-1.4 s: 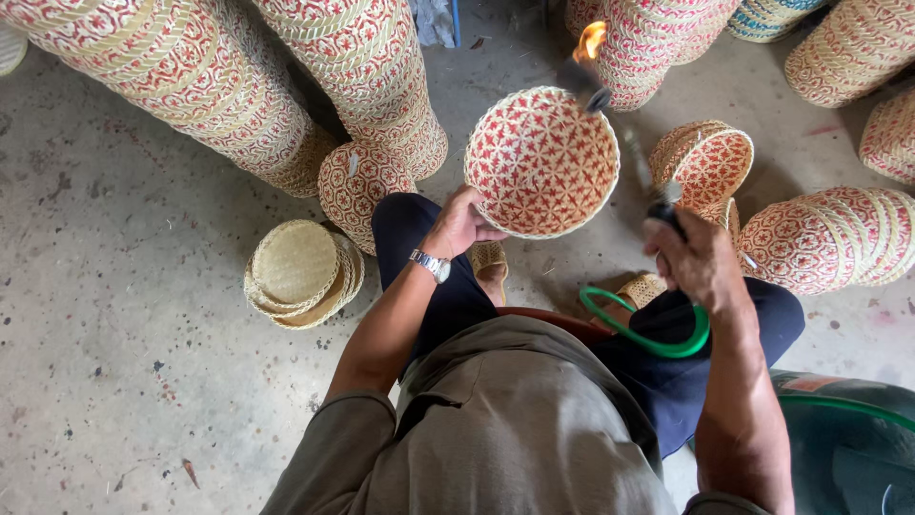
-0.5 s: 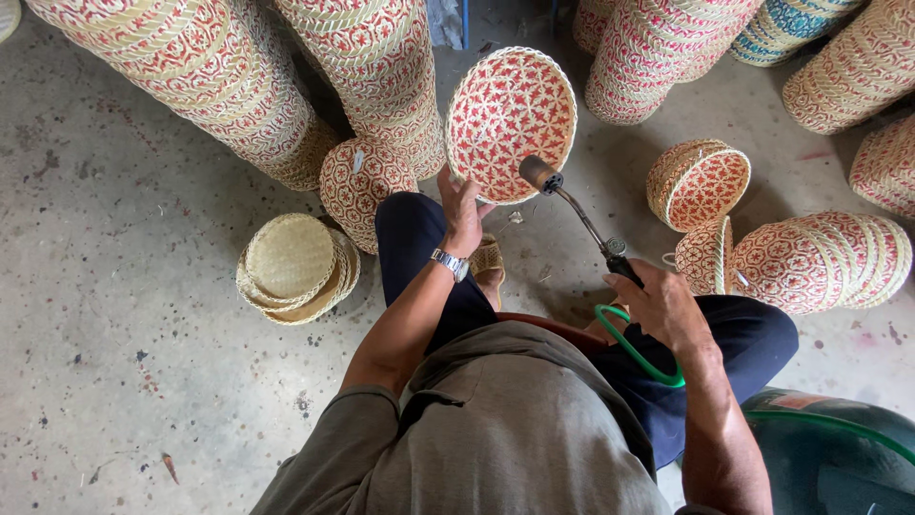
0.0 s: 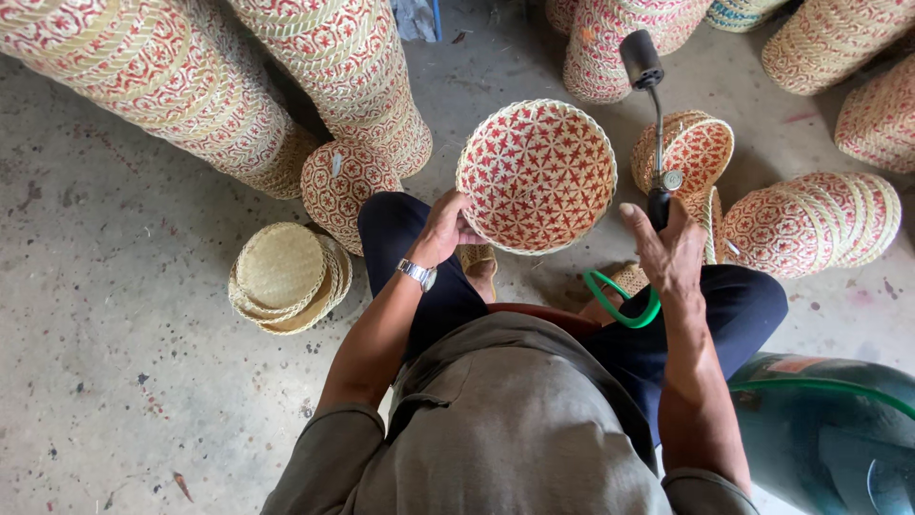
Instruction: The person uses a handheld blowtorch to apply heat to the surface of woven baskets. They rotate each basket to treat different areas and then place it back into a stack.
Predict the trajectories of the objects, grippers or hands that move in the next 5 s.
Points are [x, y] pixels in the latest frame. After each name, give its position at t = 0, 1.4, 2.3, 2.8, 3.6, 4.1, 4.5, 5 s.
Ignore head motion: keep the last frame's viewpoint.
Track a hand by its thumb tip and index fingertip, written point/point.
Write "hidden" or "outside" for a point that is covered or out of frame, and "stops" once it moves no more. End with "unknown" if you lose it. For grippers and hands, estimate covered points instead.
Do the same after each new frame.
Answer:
blowtorch with green hose: [659, 180] [662, 218] [650, 229] [631, 205] [650, 227] [663, 227] [643, 199] [692, 167]
red patterned woven basket: [536, 176] [455, 113] [454, 88] [487, 118] [465, 92] [468, 77] [492, 87] [489, 120]
left hand: [468, 198]/[480, 194] [370, 119]/[391, 108] [379, 100]/[386, 92] [444, 135]/[453, 119] [396, 107]/[412, 96] [400, 88]/[407, 73] [443, 96]/[458, 81] [435, 112]/[446, 107]
right hand: [624, 206]/[650, 220] [663, 258]/[667, 280] [655, 261]/[663, 279] [630, 235]/[643, 247] [648, 256]/[657, 276] [671, 257]/[672, 272] [647, 233]/[653, 240] [693, 196]/[703, 223]

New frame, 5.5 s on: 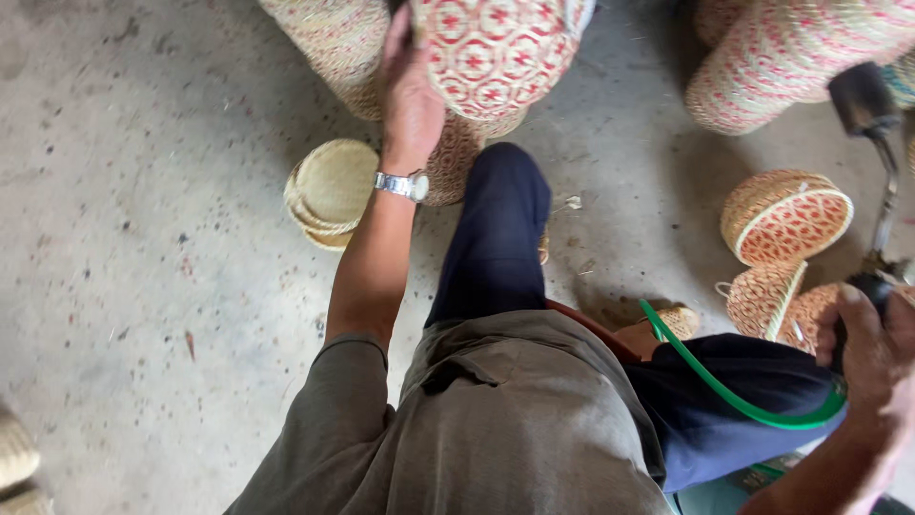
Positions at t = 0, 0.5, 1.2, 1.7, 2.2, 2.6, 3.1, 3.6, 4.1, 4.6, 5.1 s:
blowtorch with green hose: [876, 260] [806, 245] [799, 253] [808, 292] [774, 266] [854, 225] outside outside outside outside outside
red patterned woven basket: [495, 46] [414, 115] [427, 127] [413, 115] stops
red patterned woven basket: [766, 300] [766, 300] [766, 300] [766, 300] [766, 300] [766, 300] [766, 300] [766, 300] [766, 300] [766, 300] [697, 254]
small stack of nested woven baskets: [786, 219] [786, 219] [786, 219] [786, 219] [786, 219] [786, 219] [786, 219] [766, 201] [636, 231] [590, 208] [590, 208]
left hand: [422, 43]/[415, 8] [362, 134]/[350, 145] [436, 159]/[420, 104] [454, 203]/[446, 185] [674, 256]/[684, 220] [701, 239]/[697, 227] [749, 211]/[727, 159] [734, 200]/[733, 159] [619, 224]/[608, 199] [766, 295]/[805, 289] [720, 260]/[714, 260]
right hand: [845, 287]/[832, 320] [785, 277]/[780, 310] [774, 279]/[762, 300] [778, 306]/[770, 306] [731, 281]/[729, 284] [804, 246]/[804, 254] [910, 238]/[893, 250] [904, 230]/[894, 235] [913, 230]/[900, 241] outside/[902, 235] [914, 245]/[899, 255]

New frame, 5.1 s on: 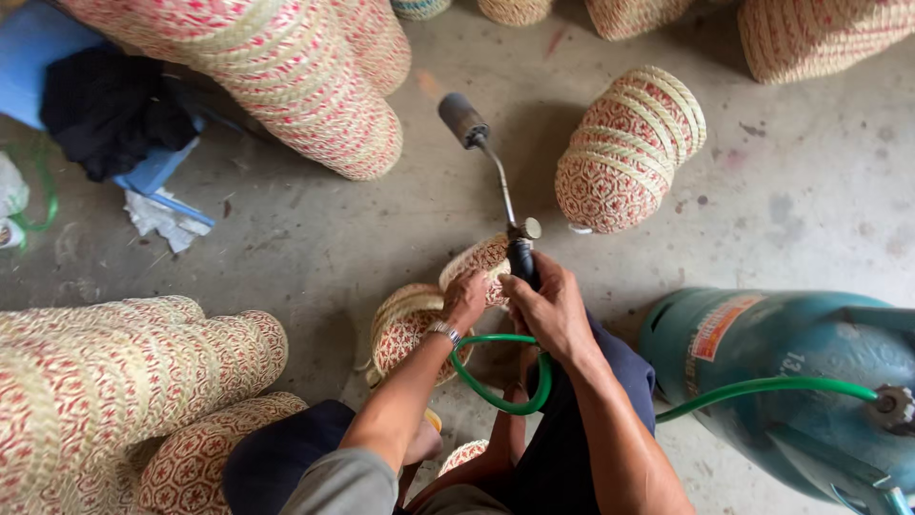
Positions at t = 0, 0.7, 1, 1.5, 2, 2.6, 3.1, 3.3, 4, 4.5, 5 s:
blowtorch with green hose: [515, 230] [467, 338] [429, 450] [395, 512] outside [408, 505] [420, 498] outside [375, 505] [345, 488] outside
red patterned woven basket: [479, 270] [296, 341] [182, 344] [136, 397] [127, 378] [127, 344] [135, 409] [120, 389] [192, 389] [133, 393] [192, 369]
left hand: [486, 281]/[484, 282] [213, 439]/[230, 418] [4, 490]/[65, 470] outside outside/[9, 504] [35, 514]/[50, 461] outside outside outside outside/[146, 509] [133, 508]/[128, 479]
right hand: [503, 277]/[510, 283] [477, 377]/[479, 385] [448, 477]/[473, 485] outside outside outside outside outside outside/[428, 513] outside/[392, 486] outside

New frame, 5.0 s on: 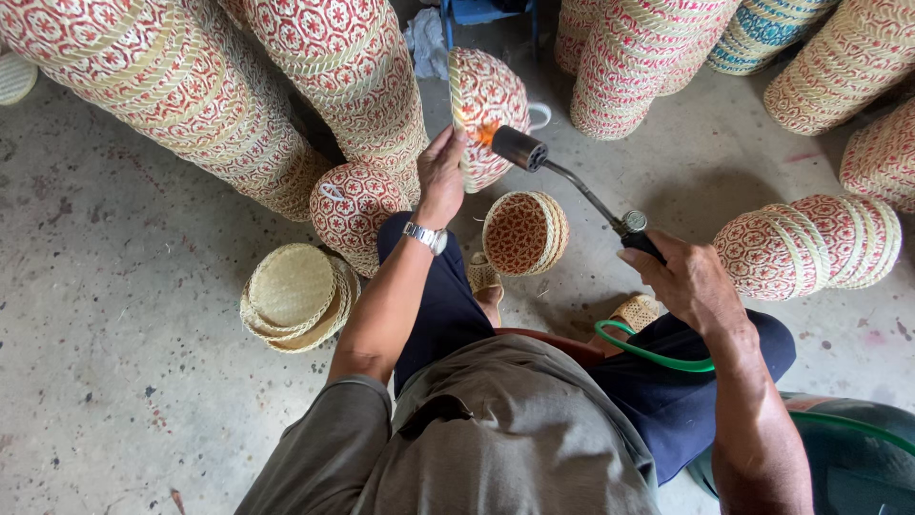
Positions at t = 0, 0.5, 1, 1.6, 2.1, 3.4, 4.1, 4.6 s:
blowtorch with green hose: [622, 227] [632, 253] [667, 236] [697, 229] [694, 205] [639, 157] [615, 146] [554, 210]
red patterned woven basket: [489, 117] [478, 110] [475, 88] [486, 98] [494, 102] [523, 134] [535, 210] [494, 170]
left hand: [459, 134]/[464, 120] [412, 133]/[426, 122] [399, 125]/[415, 110] [390, 93]/[407, 78] [474, 134]/[478, 123] [540, 241]/[542, 211] [455, 215]/[442, 190] [456, 221]/[449, 200]
right hand: [626, 252]/[638, 245] [637, 272]/[647, 270] [662, 263]/[669, 284] [697, 248]/[697, 281] [693, 231]/[699, 254] [614, 189]/[641, 193] [601, 185]/[625, 178] [565, 231]/[582, 226]

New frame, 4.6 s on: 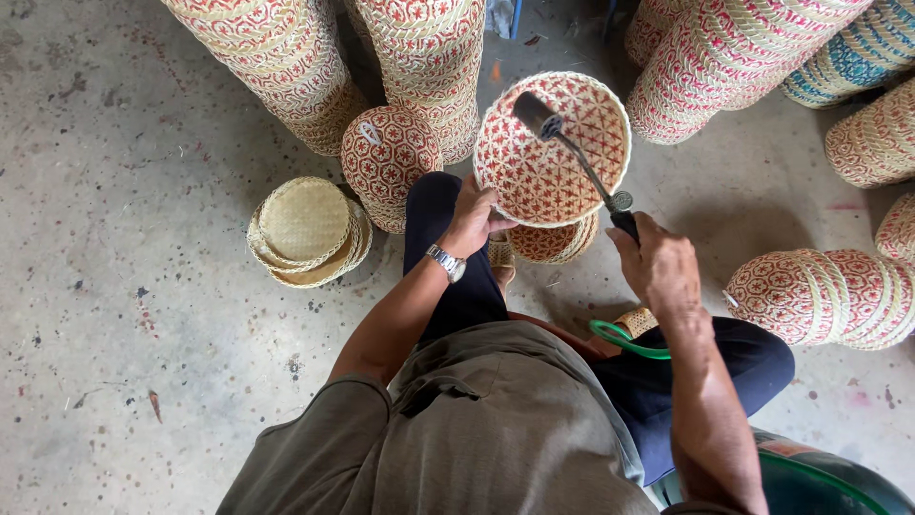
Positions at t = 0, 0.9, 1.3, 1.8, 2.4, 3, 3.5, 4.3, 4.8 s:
blowtorch with green hose: [612, 205] [596, 231] [631, 228] [634, 245] [680, 233] [667, 215] [636, 237] [717, 277] [716, 274]
red patterned woven basket: [552, 149] [529, 109] [505, 95] [504, 86] [532, 94] [574, 123] [600, 123] [541, 100] [539, 120]
left hand: [500, 192]/[496, 169] [489, 176]/[478, 149] [475, 171]/[457, 144] [480, 166]/[463, 139] [479, 151]/[471, 134] [506, 154]/[503, 143] [525, 124]/[529, 117] [505, 34]/[512, 13] [555, 70]/[567, 32]
right hand: [618, 229]/[636, 228] [598, 254]/[612, 248] [620, 256]/[641, 258] [626, 272]/[644, 270] [671, 261]/[686, 268] [652, 241]/[670, 245] [637, 264]/[648, 259] [721, 301]/[710, 328] [715, 297]/[711, 326]

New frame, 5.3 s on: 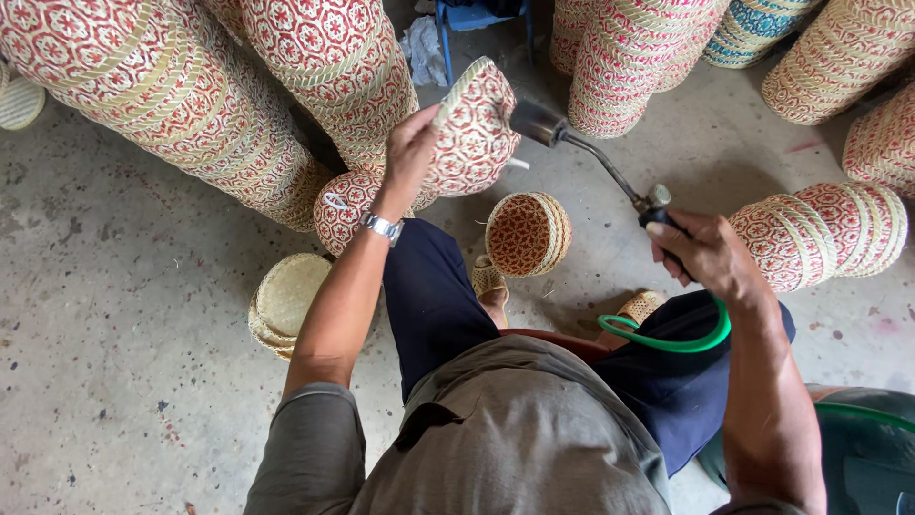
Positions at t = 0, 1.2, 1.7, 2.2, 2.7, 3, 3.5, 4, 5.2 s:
blowtorch with green hose: [645, 206] [669, 206] [642, 208] [666, 211] [712, 188] [690, 181] [637, 176] [635, 208] [669, 251]
red patterned woven basket: [470, 129] [303, 174] [342, 193] [341, 202] stops
small stack of nested woven baskets: [528, 233] [528, 233] [528, 233] [528, 233] [528, 233] [528, 227] [532, 254] [542, 240] [571, 243]
left hand: [437, 126]/[446, 111] [267, 230]/[271, 209] [306, 242]/[307, 251] [351, 204]/[304, 183] [411, 176]/[380, 150] [556, 228]/[540, 206] [549, 232]/[534, 238] [552, 225]/[545, 236] [570, 270]/[567, 259]
right hand: [652, 227]/[659, 253] [669, 226]/[662, 248] [645, 232]/[642, 252] [665, 233]/[657, 238] [705, 215]/[702, 229] [677, 206]/[679, 207] [625, 202]/[632, 217] [612, 231]/[631, 234] [592, 266]/[639, 264]

